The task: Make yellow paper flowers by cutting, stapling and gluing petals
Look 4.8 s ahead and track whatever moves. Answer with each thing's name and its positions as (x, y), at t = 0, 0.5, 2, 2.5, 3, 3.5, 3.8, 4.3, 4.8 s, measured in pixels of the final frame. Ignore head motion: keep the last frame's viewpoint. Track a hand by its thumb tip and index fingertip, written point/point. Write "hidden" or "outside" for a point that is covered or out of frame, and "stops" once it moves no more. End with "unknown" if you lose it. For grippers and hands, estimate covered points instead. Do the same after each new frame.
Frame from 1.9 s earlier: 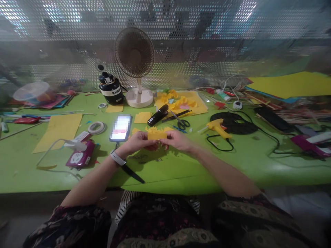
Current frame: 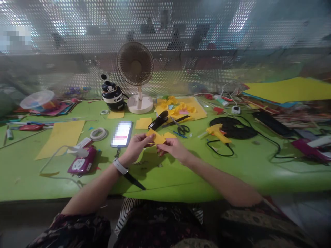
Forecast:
small yellow paper piece: (157, 138) (154, 136) (158, 142) (158, 142) (160, 143) (159, 145) (159, 145) (160, 143) (161, 142)
left hand: (155, 136)/(155, 140) (153, 137)/(151, 137) (161, 146)/(163, 147) (161, 146)/(163, 149) (161, 146)/(161, 150) (163, 149)/(161, 153) (163, 150)/(160, 154) (163, 148)/(161, 153) (161, 147)/(163, 149)
right hand: (154, 147)/(157, 147) (165, 139)/(164, 138) (160, 141)/(161, 142) (160, 141)/(161, 142) (160, 138)/(163, 142) (159, 141)/(162, 144) (159, 141)/(163, 144) (160, 139)/(164, 142) (161, 137)/(165, 140)

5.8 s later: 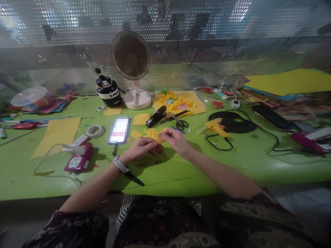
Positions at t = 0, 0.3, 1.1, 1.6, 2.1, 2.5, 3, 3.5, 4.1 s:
small yellow paper piece: (158, 138) (157, 140) (156, 139) (155, 136) (156, 135) (156, 135) (156, 135) (141, 124) (146, 126)
left hand: (160, 143)/(161, 149) (160, 147)/(161, 151) (161, 144)/(161, 152) (159, 141)/(158, 147) (157, 139)/(158, 146) (157, 137)/(155, 143) (157, 136)/(154, 141) (141, 123)/(141, 127) (147, 128)/(147, 130)
right hand: (158, 134)/(162, 138) (156, 137)/(161, 140) (157, 136)/(162, 139) (155, 137)/(162, 142) (156, 136)/(160, 142) (156, 137)/(162, 144) (155, 138)/(160, 143) (177, 115)/(178, 119) (181, 126)/(184, 126)

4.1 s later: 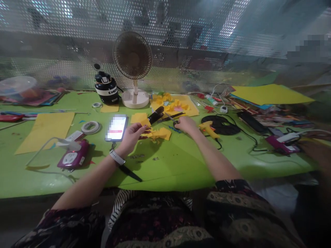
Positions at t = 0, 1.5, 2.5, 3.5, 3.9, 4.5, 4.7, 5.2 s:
small yellow paper piece: (145, 124) (147, 126) (148, 127) (148, 127) (149, 127) stops
black-handled scissors: (176, 123) (160, 137) stops
right hand: (177, 126)/(179, 126) (155, 144)/(159, 141) (154, 145)/(161, 142) stops

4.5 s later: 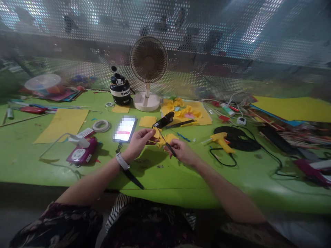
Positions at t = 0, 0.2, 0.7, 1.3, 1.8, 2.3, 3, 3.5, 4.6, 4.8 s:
small yellow paper piece: (157, 134) (157, 134) (157, 135) (157, 137) (156, 136) (156, 137) (155, 136) (150, 128) (153, 132) (154, 134)
black-handled scissors: (168, 145) (167, 145) (168, 145) (169, 146) (167, 145) (167, 146) (167, 145) (172, 140) (168, 160) (168, 160)
left hand: (156, 131)/(156, 134) (157, 132)/(156, 136) (157, 132)/(156, 135) (157, 132)/(156, 136) (156, 132)/(156, 135) (156, 133)/(156, 136) (156, 132)/(155, 136) (149, 125)/(149, 128) (157, 135)/(151, 130) (159, 138)/(155, 130)
right hand: (161, 149)/(169, 150) (161, 148)/(169, 149) (161, 150)/(169, 150) (162, 150)/(172, 151) (161, 151)/(171, 151) (161, 150)/(171, 152) (161, 150)/(170, 152) (165, 142)/(173, 145) (170, 163)/(170, 157) (170, 162)/(168, 155)

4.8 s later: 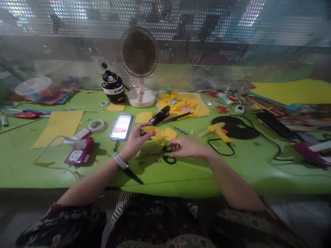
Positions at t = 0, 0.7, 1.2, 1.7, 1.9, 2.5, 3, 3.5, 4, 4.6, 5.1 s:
small yellow paper piece: (149, 130) (158, 135) (155, 141) (154, 142) (154, 142) hidden hidden hidden hidden hidden hidden
small yellow paper piece: (169, 134) (169, 134) (169, 134) (169, 135) (169, 134) (159, 135) stops
left hand: (155, 133)/(151, 126) (155, 139)/(153, 136) (154, 137)/(151, 136) (148, 127)/(147, 127) (150, 128)/(150, 129) (156, 136)/(156, 135) (155, 131)/(160, 134) (160, 139)/(161, 136) (160, 140)/(160, 138) (160, 139)/(160, 135) (160, 140)/(160, 134)
right hand: (167, 156)/(166, 150) (166, 135)/(168, 136) (170, 140)/(171, 137) (173, 135)/(172, 137) (173, 131)/(170, 132) (162, 145)/(156, 138) (163, 137)/(163, 138) (162, 137)/(164, 138) (162, 137)/(164, 139) (166, 132)/(169, 139) (163, 135)/(169, 142)

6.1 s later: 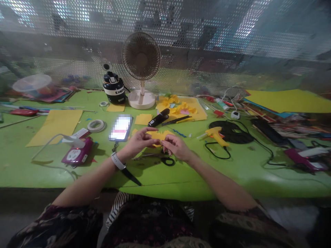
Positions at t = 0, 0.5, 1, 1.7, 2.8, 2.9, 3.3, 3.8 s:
left hand: (158, 141)/(157, 131) (153, 131)/(154, 130) (155, 135)/(154, 138) (159, 139)/(154, 142) (160, 142)/(159, 146) (160, 143)/(160, 146) (161, 145)/(162, 146) (162, 144)/(162, 147)
right hand: (159, 142)/(164, 146) (162, 137)/(165, 142) (165, 143)/(165, 144) (161, 146)/(157, 145) (161, 141)/(162, 143) stops

